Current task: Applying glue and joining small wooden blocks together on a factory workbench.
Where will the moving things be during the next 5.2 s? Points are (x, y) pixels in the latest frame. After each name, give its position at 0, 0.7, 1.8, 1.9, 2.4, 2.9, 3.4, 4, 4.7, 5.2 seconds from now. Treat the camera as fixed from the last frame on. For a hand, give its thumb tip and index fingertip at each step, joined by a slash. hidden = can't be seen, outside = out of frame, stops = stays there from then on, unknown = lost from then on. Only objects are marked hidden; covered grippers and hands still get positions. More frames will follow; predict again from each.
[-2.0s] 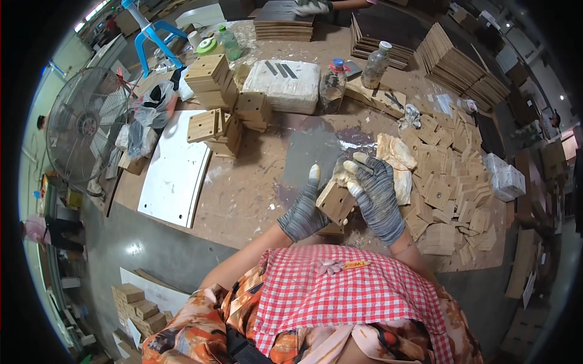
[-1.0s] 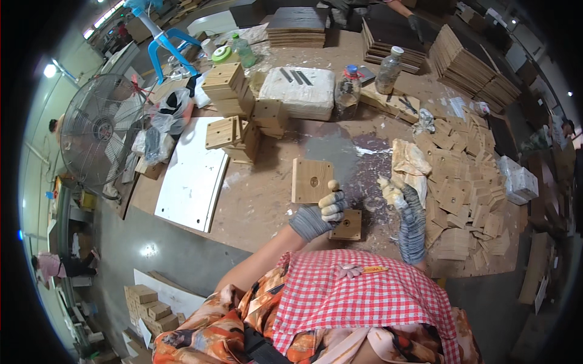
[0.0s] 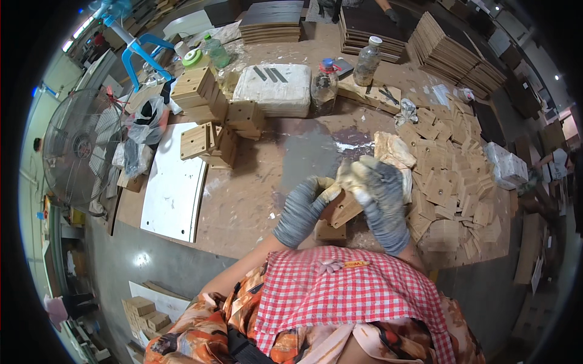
square wooden block with holes: (344, 208) (322, 191) (188, 144) (185, 140) (198, 129) stops
square wooden block with holes: (331, 230) (331, 230) (331, 230) (331, 230) (331, 230) (331, 230) (329, 217) (355, 219) (345, 188) (343, 187)
small stained rag: (349, 175) (379, 176) (373, 181) (376, 181) (374, 180) (380, 183) (360, 188) (371, 183) (338, 203) (335, 202)
left hand: (334, 189)/(332, 186) (307, 173)/(315, 180) (174, 139)/(175, 149) (171, 137)/(172, 147) (217, 138)/(186, 127) (314, 212)/(310, 180) (322, 222)/(318, 198) (347, 224)/(350, 208) (350, 216)/(346, 198) (345, 211)/(348, 198)
right hand: (366, 188)/(362, 164) (390, 179)/(390, 162) (388, 190)/(383, 176) (387, 189)/(382, 175) (385, 188)/(378, 173) (377, 202)/(385, 186) (376, 193)/(359, 184) (389, 188)/(363, 179) (347, 220)/(349, 195) (341, 219)/(339, 194)

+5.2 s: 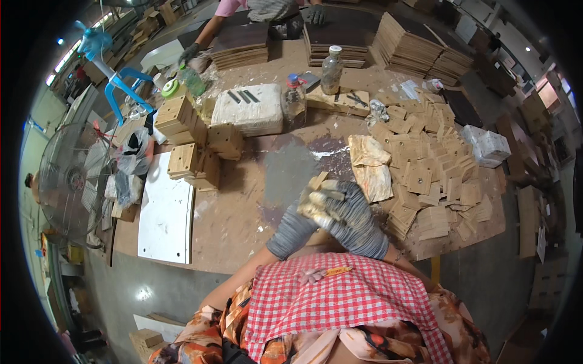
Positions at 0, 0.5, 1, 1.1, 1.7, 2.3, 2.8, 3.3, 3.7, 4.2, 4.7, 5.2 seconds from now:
square wooden block with holes: (316, 187) (312, 197) (313, 184) (319, 184) (325, 196) (317, 187) (324, 199) (317, 199) (306, 187) (310, 189) (311, 199) (295, 176)
small stained rag: (312, 202) (315, 194) (308, 197) (313, 192) (355, 167) (317, 190) (356, 181) (348, 180) (337, 183) (339, 189) (331, 179) (336, 205)
left hand: (325, 212)/(327, 200) (323, 215)/(320, 201) (320, 210)/(321, 195) (319, 209)/(318, 194) (322, 210)/(321, 193) (322, 210)/(320, 200) (322, 217)/(321, 194) (313, 203)/(314, 194) (294, 186)/(299, 181) (302, 180)/(308, 180) (303, 188)/(310, 191) (276, 169)/(287, 166)
right hand: (320, 217)/(314, 194) (324, 206)/(320, 189) (314, 212)/(310, 194) (319, 207)/(316, 189) (360, 178)/(360, 160) (320, 209)/(317, 189) (360, 188)/(362, 169) (357, 189)/(356, 169) (340, 200)/(336, 180) (344, 202)/(344, 181) (341, 194)/(339, 174) (341, 215)/(340, 195)

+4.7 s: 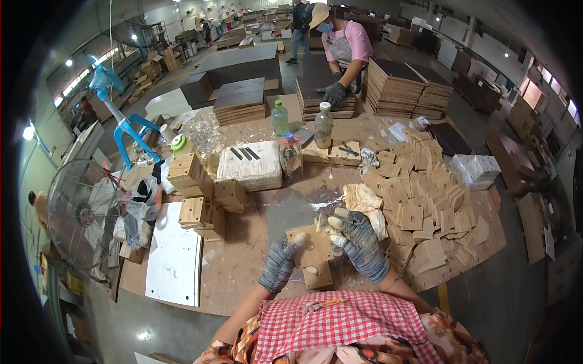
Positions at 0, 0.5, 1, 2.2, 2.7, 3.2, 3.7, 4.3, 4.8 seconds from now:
square wooden block with holes: (310, 246) (294, 226) (311, 231) (303, 223) (310, 232) (302, 223) (313, 231) (309, 225) (311, 232)
small stained rag: (326, 227) (332, 249) (337, 235) (315, 251) (343, 225) (348, 227) (348, 222) (319, 240) (343, 236)
left hand: (302, 237)/(308, 239) (276, 221)/(287, 218) (302, 235)/(307, 229) (298, 229)/(300, 232) (304, 236)/(307, 229) (294, 229)/(296, 222) (312, 238)/(311, 232) (305, 233)/(311, 226) (302, 233)/(316, 227)
right hand: (335, 239)/(332, 222) (338, 258)/(335, 240) (341, 247)/(342, 228) (324, 264)/(319, 250) (346, 231)/(345, 217) (362, 225)/(344, 226) (368, 223)/(349, 219) (331, 255)/(326, 241) (350, 239)/(351, 224)

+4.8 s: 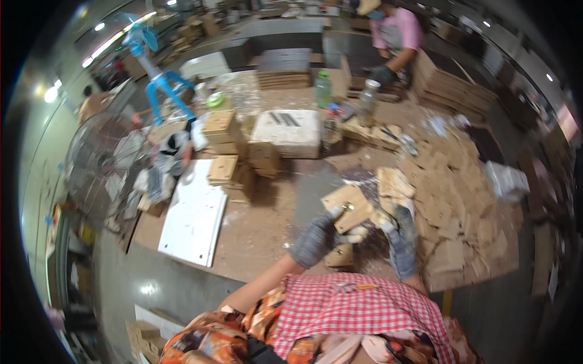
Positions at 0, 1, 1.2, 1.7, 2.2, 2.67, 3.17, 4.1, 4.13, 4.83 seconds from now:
square wooden block with holes: (347, 207) (343, 215) (344, 218) (345, 213) (345, 207) (332, 193) (337, 199) stops
small stained rag: (378, 218) (385, 195) (354, 201) (378, 196) (371, 203) (366, 216) (371, 202) (367, 219) (358, 224) (350, 224)
left hand: (339, 207)/(351, 204) (342, 220)/(339, 210) (351, 223)/(346, 211) (347, 220)/(342, 207) (343, 208)/(341, 199) (330, 196)/(328, 189) (336, 201)/(334, 188) (336, 208)/(340, 203) stops
right hand: (385, 223)/(388, 207) (388, 201)/(390, 184) (360, 215)/(359, 196) (380, 204)/(381, 188) (372, 214)/(372, 197) (370, 229)/(371, 213) (371, 217)/(371, 202) (364, 234)/(363, 217) (356, 241)/(354, 226) (351, 238)/(346, 225)

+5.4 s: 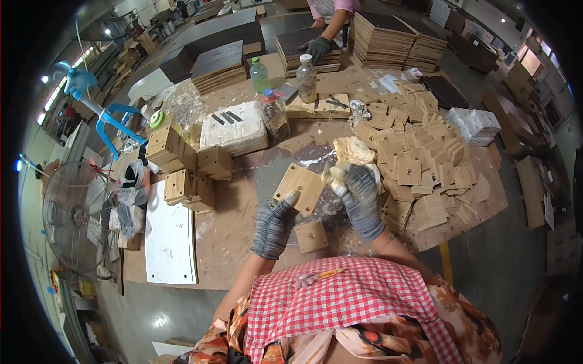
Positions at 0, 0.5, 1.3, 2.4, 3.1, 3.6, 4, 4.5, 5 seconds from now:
square wooden block with holes: (300, 189) (310, 194) (323, 198) (293, 206) (298, 205) (300, 205) (308, 205) (305, 210) (309, 210)
small stained rag: (334, 177) (338, 204) (331, 216) (341, 215) (316, 192) (326, 188) (333, 185) (302, 205) (314, 193)
left hand: (293, 195)/(296, 191) (307, 209)/(304, 198) (314, 216)/(307, 195) (301, 215)/(293, 200) (303, 212)/(298, 197) (306, 214)/(300, 198) (312, 216)/(305, 196) (307, 216)/(299, 208) (307, 221)/(301, 213)
right hand: (337, 185)/(335, 171) (339, 208)/(340, 196) (332, 204)/(325, 196) (342, 224)/(342, 209) (327, 201)/(322, 184) (337, 194)/(331, 181) (342, 191)/(338, 177) (313, 217)/(307, 203) (319, 201)/(314, 190)

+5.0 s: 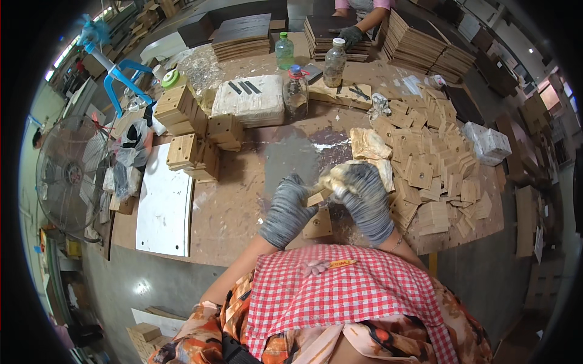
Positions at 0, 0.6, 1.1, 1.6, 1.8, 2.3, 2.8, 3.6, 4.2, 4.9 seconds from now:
square wooden block with holes: (319, 197) (306, 179) (313, 185) (329, 178) (327, 175) (317, 172) (314, 170) (294, 164) (178, 148) (182, 146)
small stained rag: (332, 180) (387, 160) (354, 172) (366, 165) (357, 170) (336, 177) (335, 175) (349, 189) (333, 196) (331, 196)
left hand: (316, 207)/(310, 198) (298, 173)/(303, 173) (297, 177)/(310, 182) (311, 182)/(322, 186) (311, 180)/(322, 183) (307, 179)/(317, 179) (304, 180)/(313, 177) (283, 174)/(295, 169) (182, 166)/(174, 154) (197, 157)/(164, 139)
right hand: (336, 189)/(332, 177) (398, 177)/(395, 162) (362, 184)/(366, 166) (372, 174)/(378, 153) (360, 190)/(369, 162) (343, 195)/(348, 173) (342, 197)/(347, 174) (353, 198)/(358, 185) (337, 203)/(342, 188) (335, 204)/(339, 188)

